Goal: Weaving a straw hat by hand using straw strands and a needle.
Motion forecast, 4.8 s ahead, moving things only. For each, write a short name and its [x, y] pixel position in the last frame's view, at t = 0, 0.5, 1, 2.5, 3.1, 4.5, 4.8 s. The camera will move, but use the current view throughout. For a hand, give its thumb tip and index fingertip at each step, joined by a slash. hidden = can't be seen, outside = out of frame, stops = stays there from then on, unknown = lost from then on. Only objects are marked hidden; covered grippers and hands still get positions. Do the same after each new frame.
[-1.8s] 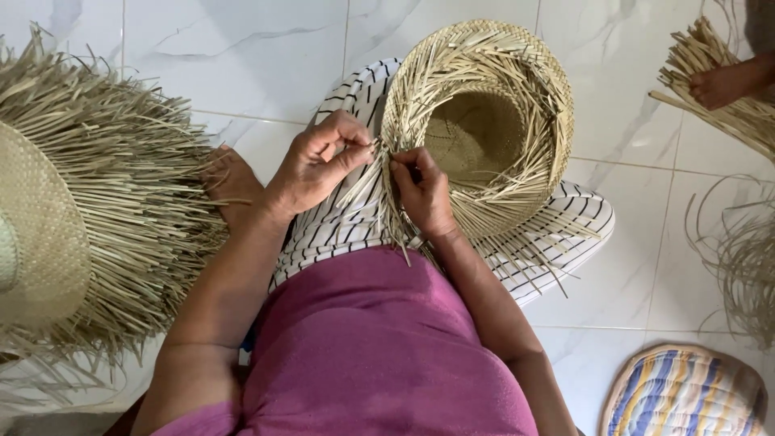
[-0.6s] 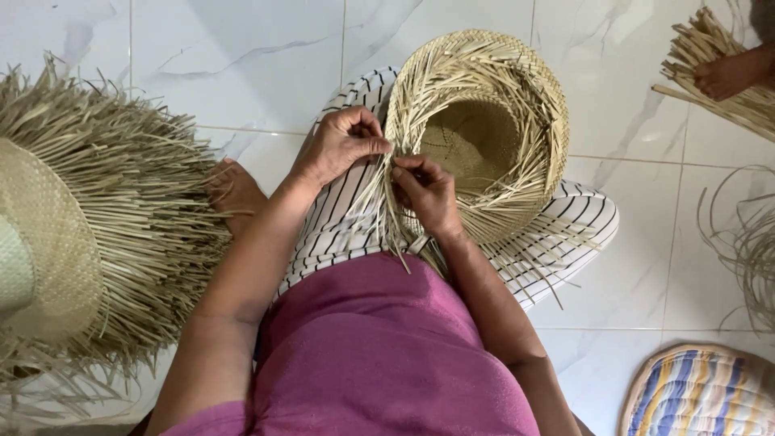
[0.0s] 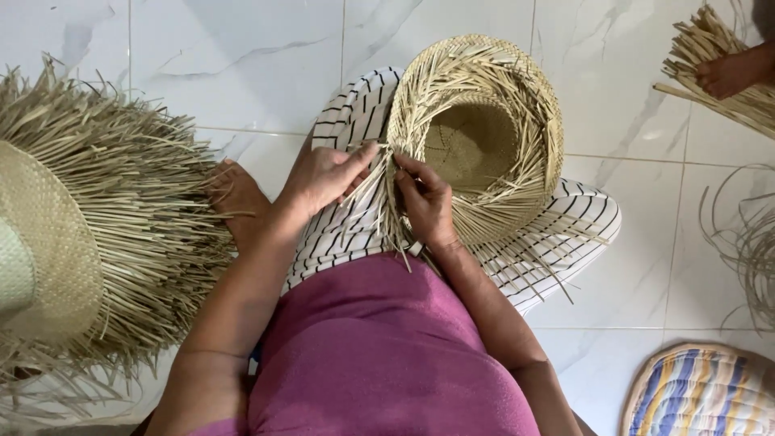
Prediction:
small partly woven straw hat: [475, 142] [471, 137] [468, 138] [471, 144] [469, 144] [488, 147] [491, 141]
left hand: [364, 151]/[357, 184] [375, 154]/[379, 144] [386, 144]/[383, 148] [385, 143]/[383, 153] [387, 123]/[375, 133] [300, 159]/[299, 168] [293, 165]/[298, 171]
right hand: [401, 173]/[401, 157] [396, 173]/[396, 159] [401, 178]/[390, 152] [427, 234]/[410, 211] [484, 219]/[477, 211] [450, 186]/[460, 188] [449, 183]/[462, 184]

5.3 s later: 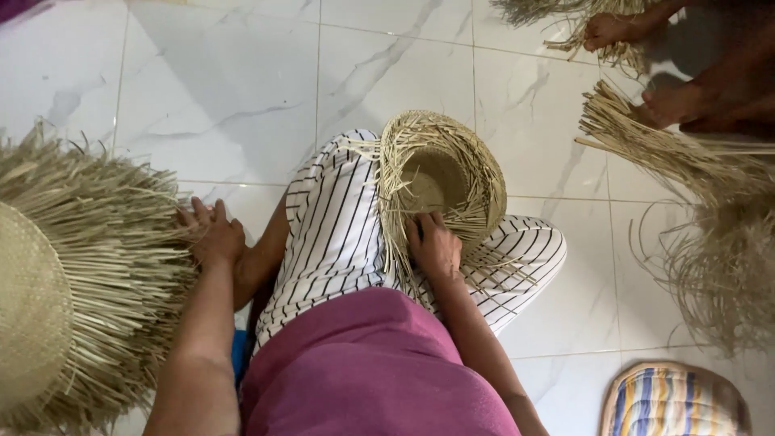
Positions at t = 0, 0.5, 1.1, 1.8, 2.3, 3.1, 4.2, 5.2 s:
small partly woven straw hat: [441, 189] [450, 196] [428, 241] [427, 213] [424, 214] [424, 216] [423, 206] [424, 205]
left hand: [233, 217]/[216, 199] [256, 230]/[264, 231] [370, 235]/[355, 179] [336, 221]/[342, 213] [293, 219]/[300, 224] [360, 172]/[338, 126] [356, 197]/[351, 198] [357, 198]/[349, 197]
right hand: [407, 225]/[417, 224] [437, 252]/[443, 265] [421, 300]/[426, 299] [425, 276]/[430, 286] [420, 271]/[426, 280] [415, 273]/[422, 280] [413, 259]/[415, 245] [413, 259]/[416, 246]

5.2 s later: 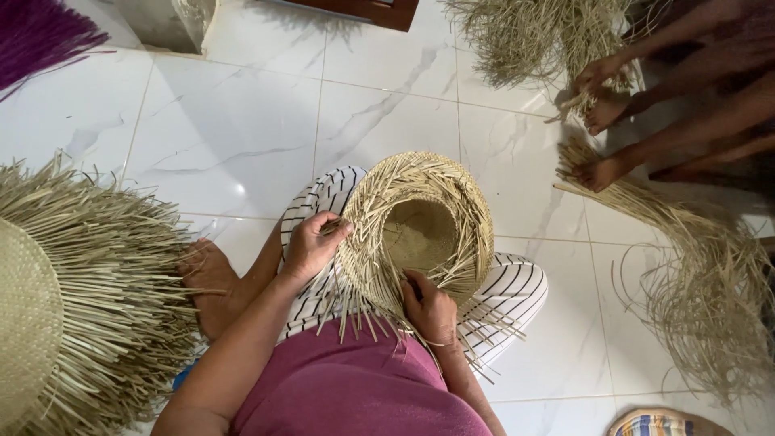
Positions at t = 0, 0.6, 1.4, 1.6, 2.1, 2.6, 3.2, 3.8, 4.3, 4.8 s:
left hand: [352, 228]/[345, 227] [351, 230]/[345, 229] [353, 230]/[347, 230] [353, 231]/[347, 229] [345, 231]/[344, 232] [333, 233]/[335, 238] [301, 253]/[299, 256] [251, 281]/[253, 285] [331, 217]/[330, 217] [339, 239]/[342, 236]
right hand: [404, 287]/[406, 275] [406, 288]/[407, 276] [406, 289]/[408, 276] [406, 289]/[408, 275] [405, 289]/[407, 276] [406, 290]/[408, 278] [406, 291]/[409, 279] [405, 290]/[409, 277] [408, 288]/[410, 273] [409, 272]/[400, 250]

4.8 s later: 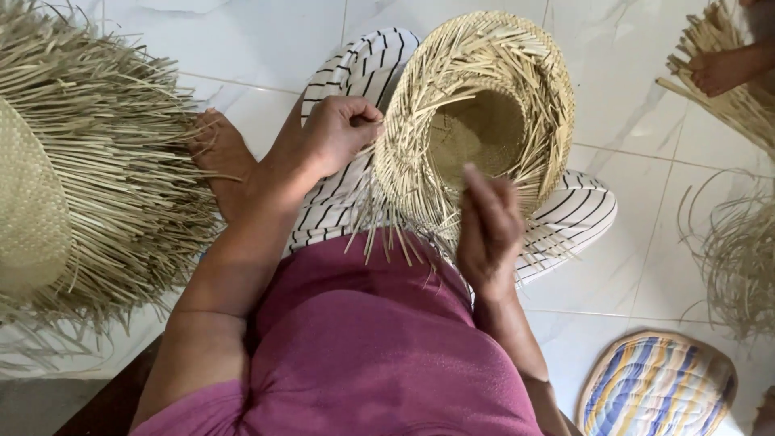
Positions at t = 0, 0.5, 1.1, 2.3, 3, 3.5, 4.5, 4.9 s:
small partly woven straw hat: [473, 126] [479, 130] [482, 131] [481, 133] stops
left hand: [378, 134]/[383, 130] [370, 137]/[381, 122] [381, 130]/[384, 120] [392, 131]/[387, 125] [382, 140]/[395, 134] [373, 150]/[386, 140] [380, 149]/[384, 144] [359, 186]/[357, 200]
right hand: [466, 195]/[463, 169] [396, 173]/[391, 150] [400, 176]/[392, 153] [402, 179]/[396, 155] [405, 179]/[399, 158] [401, 177]/[399, 162] [394, 171]/[395, 162] [388, 168]/[390, 161]

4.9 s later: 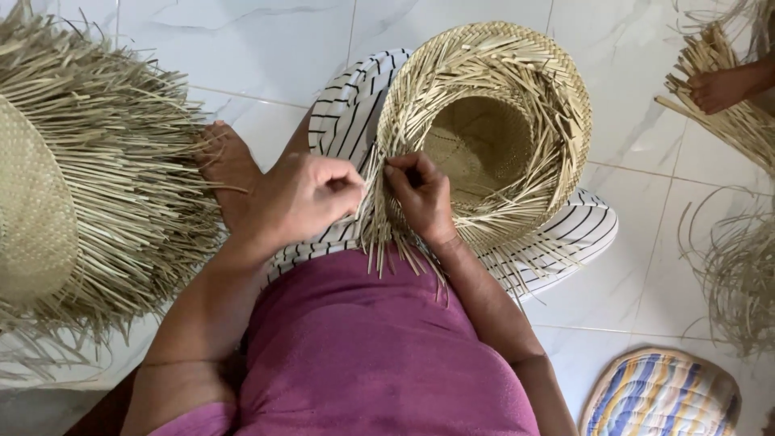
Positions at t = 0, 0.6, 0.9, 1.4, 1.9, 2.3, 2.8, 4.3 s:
small partly woven straw hat: [483, 139] [479, 139] [479, 139] [476, 142] [472, 148] [468, 146] [482, 139] [474, 137]
left hand: [356, 189]/[355, 204] [375, 146]/[379, 138] [378, 162]/[382, 156] [371, 144]/[368, 142] [375, 139]/[370, 136] [385, 142]/[364, 122] [367, 122]/[352, 166] [386, 135]/[385, 144]
right hand: [386, 170]/[389, 163] [391, 167]/[395, 160] [391, 166]/[396, 159] [388, 167]/[391, 160] [385, 166]/[388, 158] [384, 168]/[385, 155] [396, 170]/[394, 156] [400, 182]/[387, 149]

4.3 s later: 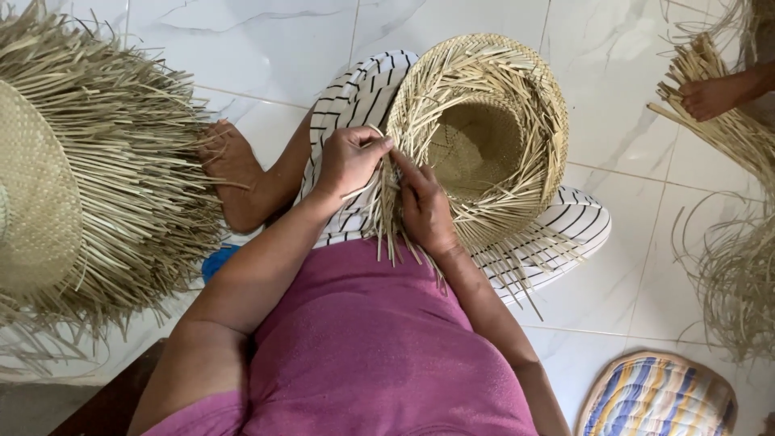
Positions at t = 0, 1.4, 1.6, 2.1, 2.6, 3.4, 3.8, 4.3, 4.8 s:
left hand: [392, 141]/[391, 150] [387, 135]/[384, 145] [386, 158]/[387, 147] [374, 151]/[386, 143] [383, 148]/[388, 140] [381, 155]/[390, 149] [380, 161]/[394, 150] [357, 144]/[372, 135] [375, 154]/[379, 149]
right hand: [404, 187]/[393, 154] [421, 227]/[404, 198] [428, 219]/[412, 194] [403, 190]/[397, 169] [405, 186]/[396, 167] [402, 182]/[394, 168] [398, 180]/[396, 168] stops

